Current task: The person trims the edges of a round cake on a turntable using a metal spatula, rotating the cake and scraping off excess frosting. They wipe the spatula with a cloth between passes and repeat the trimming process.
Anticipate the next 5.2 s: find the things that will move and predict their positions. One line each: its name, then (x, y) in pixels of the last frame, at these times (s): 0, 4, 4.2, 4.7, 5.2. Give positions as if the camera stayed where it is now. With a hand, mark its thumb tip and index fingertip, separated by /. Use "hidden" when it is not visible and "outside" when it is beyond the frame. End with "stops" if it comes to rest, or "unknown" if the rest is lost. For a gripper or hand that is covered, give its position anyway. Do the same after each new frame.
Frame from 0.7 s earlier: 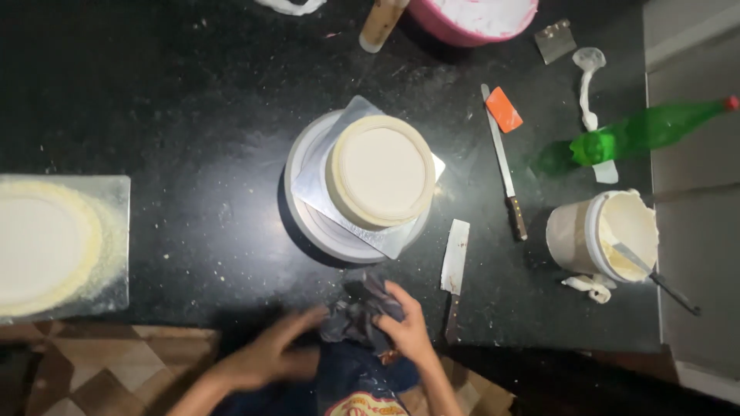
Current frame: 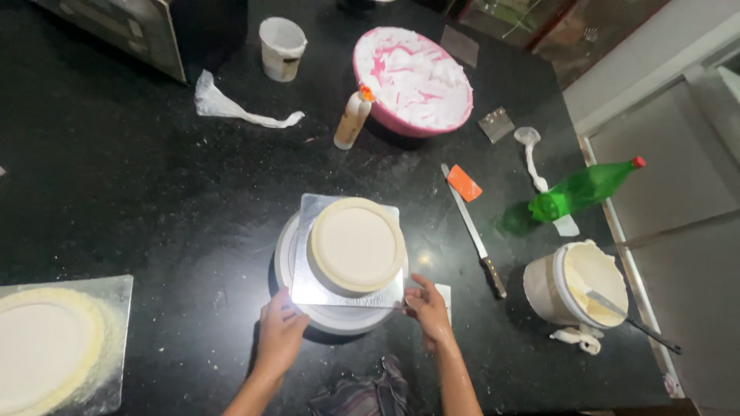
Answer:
round frosted cake on square silver board: (355, 248) (164, 167) stops
round frosted cake on square silver board: (46, 352) (352, 243) (362, 238) stops
round white cake turntable: (342, 268) (342, 268) (342, 268) (334, 246) (335, 244)
wide-bladed knife with dark handle: (444, 303) (481, 388) (510, 331) (528, 245) (523, 250)
left hand: (303, 315)/(284, 288) (281, 239)/(296, 234) (291, 230)/(299, 241) (295, 276)/(296, 277) (297, 280)/(300, 287)
right hand: (409, 298)/(411, 276) outside (461, 382)/(453, 384) (420, 292)/(417, 277) (417, 296)/(418, 278)

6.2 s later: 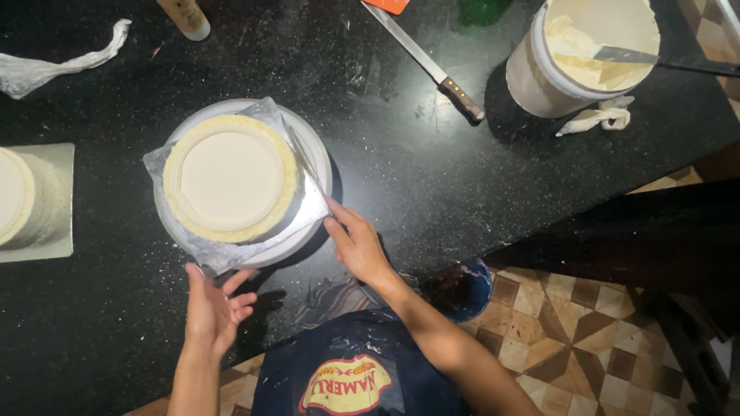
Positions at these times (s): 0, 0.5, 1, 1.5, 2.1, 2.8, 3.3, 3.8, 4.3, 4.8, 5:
left hand: (186, 266)/(223, 259) (193, 262)/(230, 262) (190, 263)/(222, 257) (214, 268)/(228, 262) (220, 270)/(237, 265) (216, 265)/(231, 264) (221, 263)/(239, 261) (217, 265)/(230, 265) (225, 268)/(234, 271) stops

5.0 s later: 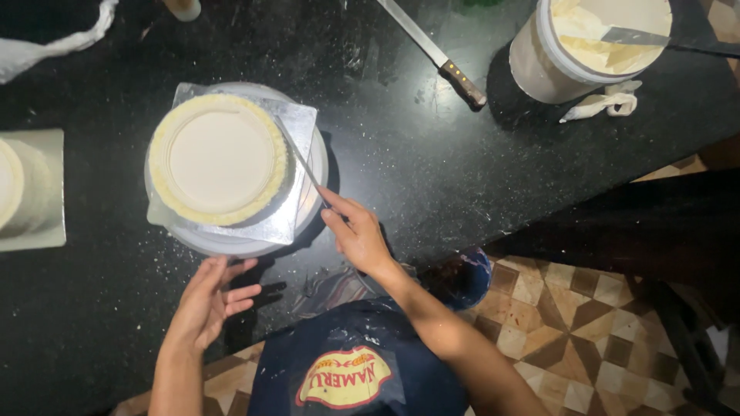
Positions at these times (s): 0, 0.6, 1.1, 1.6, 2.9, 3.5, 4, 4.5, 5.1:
wide-bladed knife with dark handle: (303, 163) (308, 166) (305, 166) (308, 163) (321, 168) (310, 168) stops
left hand: (220, 257)/(229, 261) (217, 256)/(228, 260) (204, 252)/(227, 249) (198, 249)/(231, 249) (192, 253)/(223, 250) (202, 255)/(232, 251) (218, 258)/(236, 255) (225, 259)/(237, 262) (239, 261)/(251, 260)
right hand: (324, 214)/(320, 189) (327, 217)/(321, 192) (329, 217)/(324, 193) (328, 216)/(323, 193) (343, 221)/(340, 186) (332, 221)/(331, 185) stops

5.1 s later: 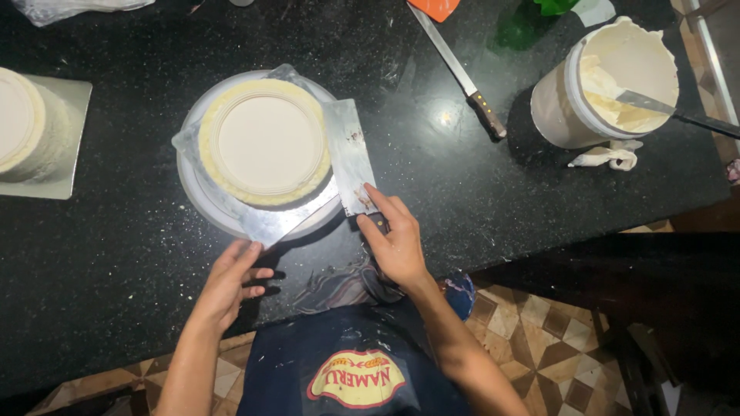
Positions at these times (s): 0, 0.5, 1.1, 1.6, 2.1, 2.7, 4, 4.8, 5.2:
wide-bladed knife with dark handle: (350, 165) (353, 163) (355, 162) (351, 162) (350, 160) (350, 160) (353, 159) (386, 173) (351, 180)
left hand: (255, 244)/(265, 244) (254, 243)/(266, 245) (256, 247)/(257, 239) (256, 244)/(256, 238) (253, 240)/(257, 241) (251, 239)/(254, 239) (253, 237)/(259, 238) (251, 246)/(254, 237) (230, 239)/(223, 226)
right hand: (362, 219)/(368, 185) (362, 218)/(369, 183) (361, 217)/(369, 181) (359, 215)/(366, 179) (359, 214)/(367, 180) (360, 214)/(367, 180) (360, 213)/(367, 180) (395, 222)/(384, 215) (358, 226)/(350, 204)

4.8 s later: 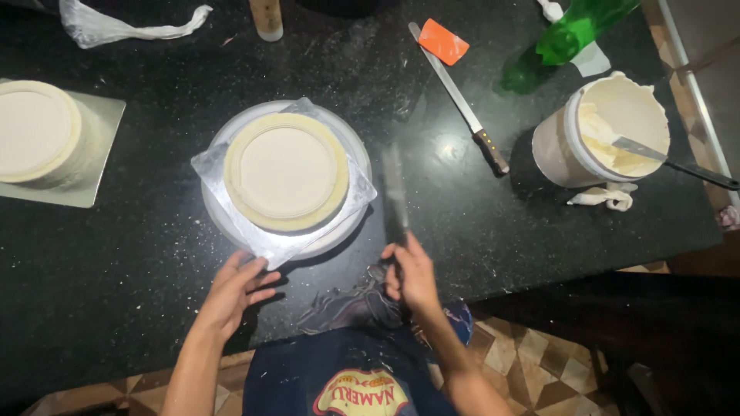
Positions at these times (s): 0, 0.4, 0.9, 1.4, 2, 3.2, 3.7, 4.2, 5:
wide-bladed knife with dark handle: (397, 196) (363, 201) (360, 201) (362, 203) (441, 214) stops
dark striped cloth: (356, 305) (356, 305) (356, 305) (356, 305) (356, 305) (399, 289) (402, 293) (399, 284) (360, 249)
left hand: (262, 259)/(265, 252) (243, 251)/(235, 239) (256, 258)/(256, 248) (258, 255)/(258, 251) (299, 293)/(296, 278) (412, 309)/(405, 286) (384, 278)/(381, 272) (261, 256)/(262, 251) (233, 244)/(235, 231)
right hand: (401, 244)/(391, 236) (366, 246)/(359, 225) (367, 242)/(365, 215) (365, 242)/(366, 215) (439, 243)/(447, 222) (427, 260)/(424, 262) (418, 320)/(418, 317) (425, 278)/(413, 284) (359, 246)/(362, 218)

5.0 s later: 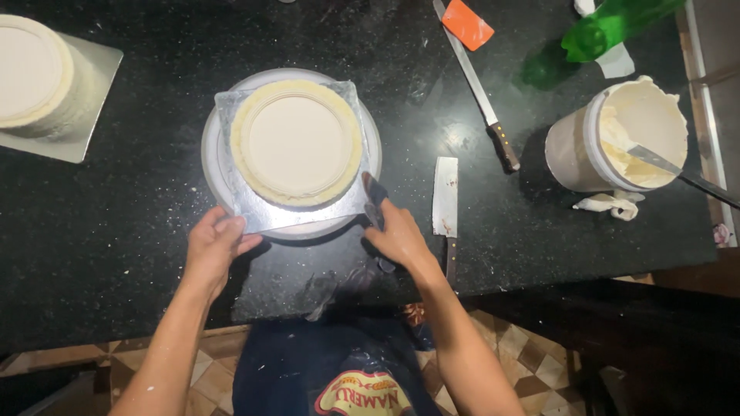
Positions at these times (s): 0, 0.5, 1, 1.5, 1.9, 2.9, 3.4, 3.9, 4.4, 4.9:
dark striped cloth: (377, 237) (368, 238) (316, 248) (323, 245) (356, 237) (359, 244) (369, 245) (340, 238) (319, 239) (320, 238)
left hand: (240, 218)/(240, 204) (251, 223)/(252, 213) (266, 230)/(265, 218) (272, 217)/(281, 213) (222, 211)/(254, 204) (277, 228)/(292, 225) (256, 217)/(264, 214) (260, 215)/(267, 209) (276, 221)/(282, 215) (288, 224)/(299, 218)
right hand: (369, 231)/(374, 202) (368, 240)/(374, 196) (311, 270)/(317, 243) (327, 269)/(332, 243) (359, 234)/(368, 187) (364, 237)/(363, 202) (393, 218)/(396, 202) (345, 235)/(347, 195) (331, 244)/(327, 207) (334, 244)/(334, 225)

